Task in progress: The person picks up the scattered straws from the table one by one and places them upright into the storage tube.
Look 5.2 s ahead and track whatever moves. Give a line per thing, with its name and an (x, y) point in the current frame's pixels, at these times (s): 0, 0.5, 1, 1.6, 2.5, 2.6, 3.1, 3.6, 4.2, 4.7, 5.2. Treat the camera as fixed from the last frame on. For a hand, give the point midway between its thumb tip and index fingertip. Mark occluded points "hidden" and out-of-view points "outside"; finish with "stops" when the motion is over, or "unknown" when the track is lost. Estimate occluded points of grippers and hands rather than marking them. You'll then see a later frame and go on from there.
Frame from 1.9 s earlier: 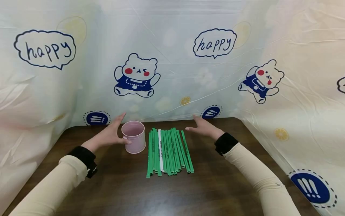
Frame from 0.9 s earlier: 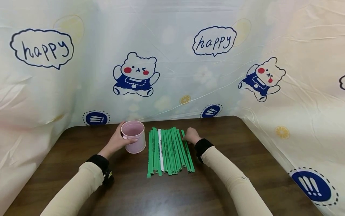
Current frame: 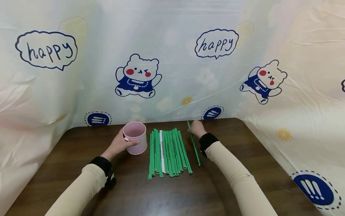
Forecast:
green paper-wrapped straw: (194, 143) (184, 120) (160, 101) (144, 119) stops
green paper-wrapped straw: (186, 152) (186, 152) (186, 152) (186, 152) (186, 152) (186, 152) (186, 152) (185, 152) (187, 133) (167, 102) (149, 113)
right hand: (186, 130) (177, 105) (158, 87) (141, 112) (156, 115) (162, 116) (178, 139) (178, 138) (181, 117) (169, 88) (148, 101)

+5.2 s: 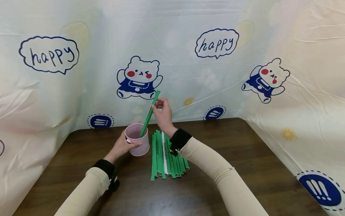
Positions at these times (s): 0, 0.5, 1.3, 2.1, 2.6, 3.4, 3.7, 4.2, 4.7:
green paper-wrapped straw: (150, 115) (149, 120) (148, 122) (148, 121) (148, 121) (148, 121) (148, 121) (148, 121) hidden
green paper-wrapped straw: (183, 150) (183, 150) (183, 150) (183, 150) (183, 150) (185, 145) (179, 126) (165, 102) (152, 114)
right hand: (149, 102) (146, 115) (147, 119) (175, 132) (175, 139) (175, 133) (172, 113) (164, 93) (149, 108)

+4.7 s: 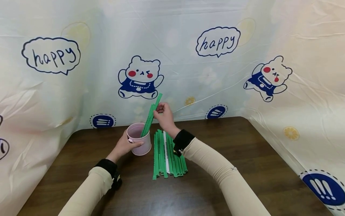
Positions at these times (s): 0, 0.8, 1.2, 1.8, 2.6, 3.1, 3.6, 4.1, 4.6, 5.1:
green paper-wrapped straw: (153, 114) (150, 121) (150, 120) (150, 120) (150, 120) (150, 120) (150, 120) (150, 120) hidden hidden
green paper-wrapped straw: hidden hidden hidden (182, 151) (184, 152) (181, 152) (181, 138) (165, 100) (152, 113) (151, 118)
right hand: (150, 108) (146, 119) (151, 123) (174, 133) (176, 137) (173, 138) (176, 122) (167, 86) (150, 105) (149, 114)

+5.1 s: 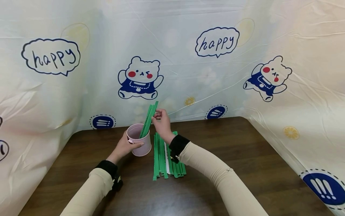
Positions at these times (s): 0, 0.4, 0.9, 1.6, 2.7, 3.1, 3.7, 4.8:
green paper-wrapped straw: hidden hidden hidden (181, 154) (180, 153) (182, 153) (177, 130) (148, 119)
right hand: (148, 114) (148, 117) (150, 116) (168, 130) (173, 138) (173, 139) (171, 113) (146, 113)

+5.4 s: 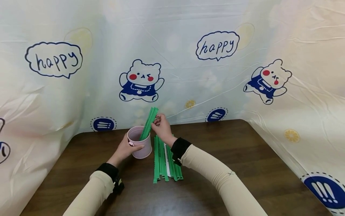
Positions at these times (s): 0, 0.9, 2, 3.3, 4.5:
green paper-wrapped straw: hidden (177, 157) (180, 156) (175, 101) (138, 115)
right hand: (147, 120) (160, 126) (172, 144) (169, 87) (133, 108)

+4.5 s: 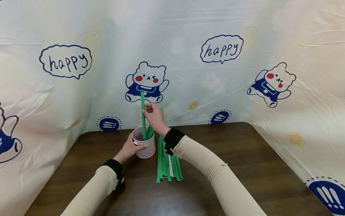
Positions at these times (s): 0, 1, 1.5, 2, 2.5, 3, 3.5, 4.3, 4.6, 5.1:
green paper-wrapped straw: (143, 116) (136, 122) stops
green paper-wrapped straw: hidden hidden (177, 157) (179, 157) (182, 145) (179, 108) (158, 96) (142, 119) (141, 121) (135, 122)
right hand: (138, 108) (147, 117) (170, 143) (169, 147) (174, 136) (173, 98) (153, 89) (137, 116) (136, 122) (143, 114)

